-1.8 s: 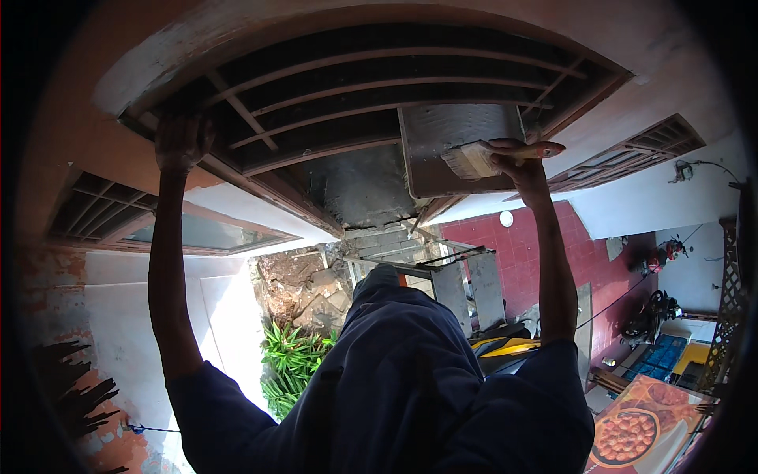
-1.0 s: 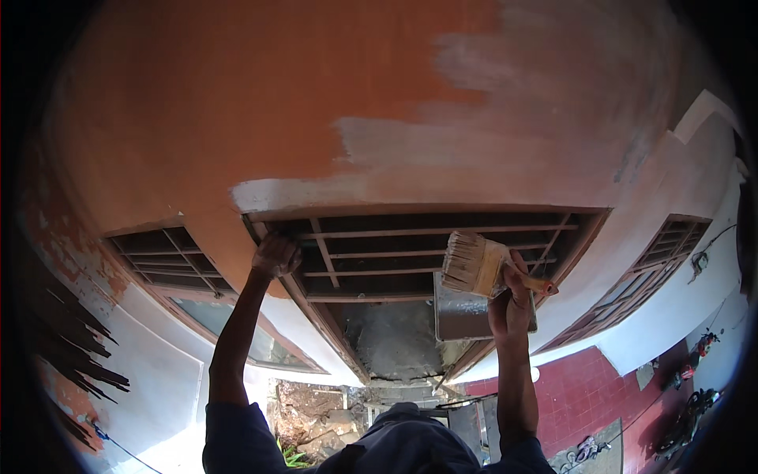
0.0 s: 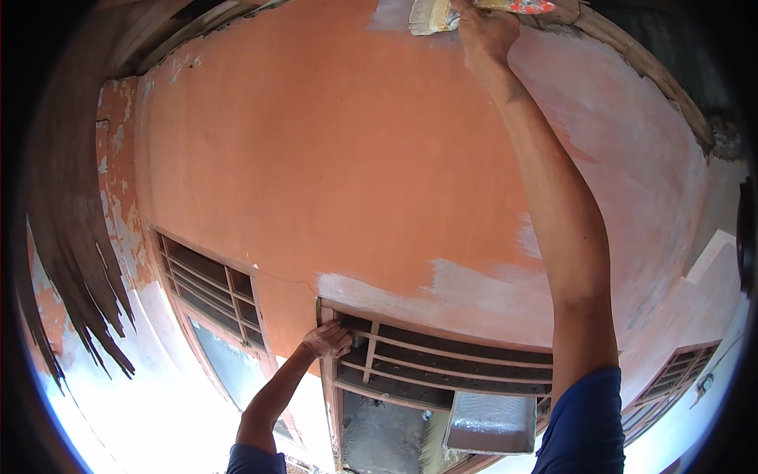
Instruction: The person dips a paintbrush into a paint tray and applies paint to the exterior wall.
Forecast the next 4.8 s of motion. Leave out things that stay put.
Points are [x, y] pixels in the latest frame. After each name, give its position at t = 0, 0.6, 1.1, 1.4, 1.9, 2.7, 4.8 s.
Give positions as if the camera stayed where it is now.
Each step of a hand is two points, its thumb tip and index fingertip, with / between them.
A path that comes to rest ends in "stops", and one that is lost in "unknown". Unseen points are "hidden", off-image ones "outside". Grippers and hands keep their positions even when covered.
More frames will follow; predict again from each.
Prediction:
wide wooden paintbrush with red tip: [474, 6] [472, 7] [601, 46] [569, 36] [511, 25] [488, 22] [658, 111]
right hand: outside outside [587, 29]/[596, 39] outside outside outside [672, 96]/[674, 109]

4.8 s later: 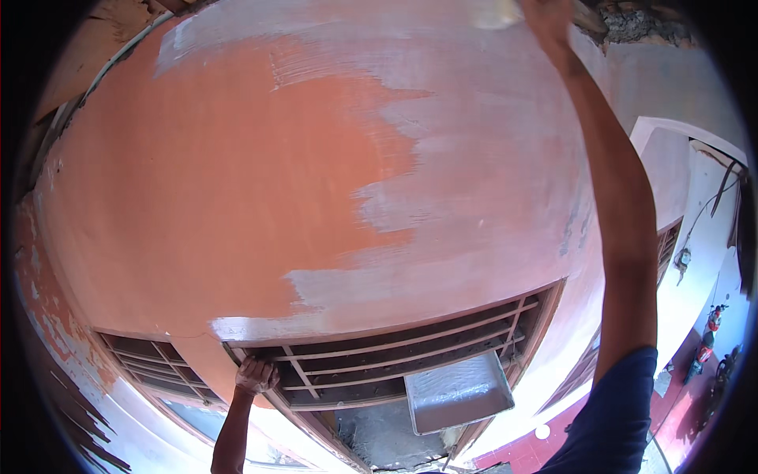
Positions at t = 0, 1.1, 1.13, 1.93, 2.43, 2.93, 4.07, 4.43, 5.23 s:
wide wooden paintbrush with red tip: [512, 9] hidden hidden [228, 19] [191, 33] [160, 48] [460, 14] [257, 9] [374, 15]
right hand: outside/[533, 0] outside outside outside [113, 46]/[117, 48] [142, 12]/[153, 9] [435, 2]/outside [261, 24]/[257, 22] [376, 28]/[368, 14]

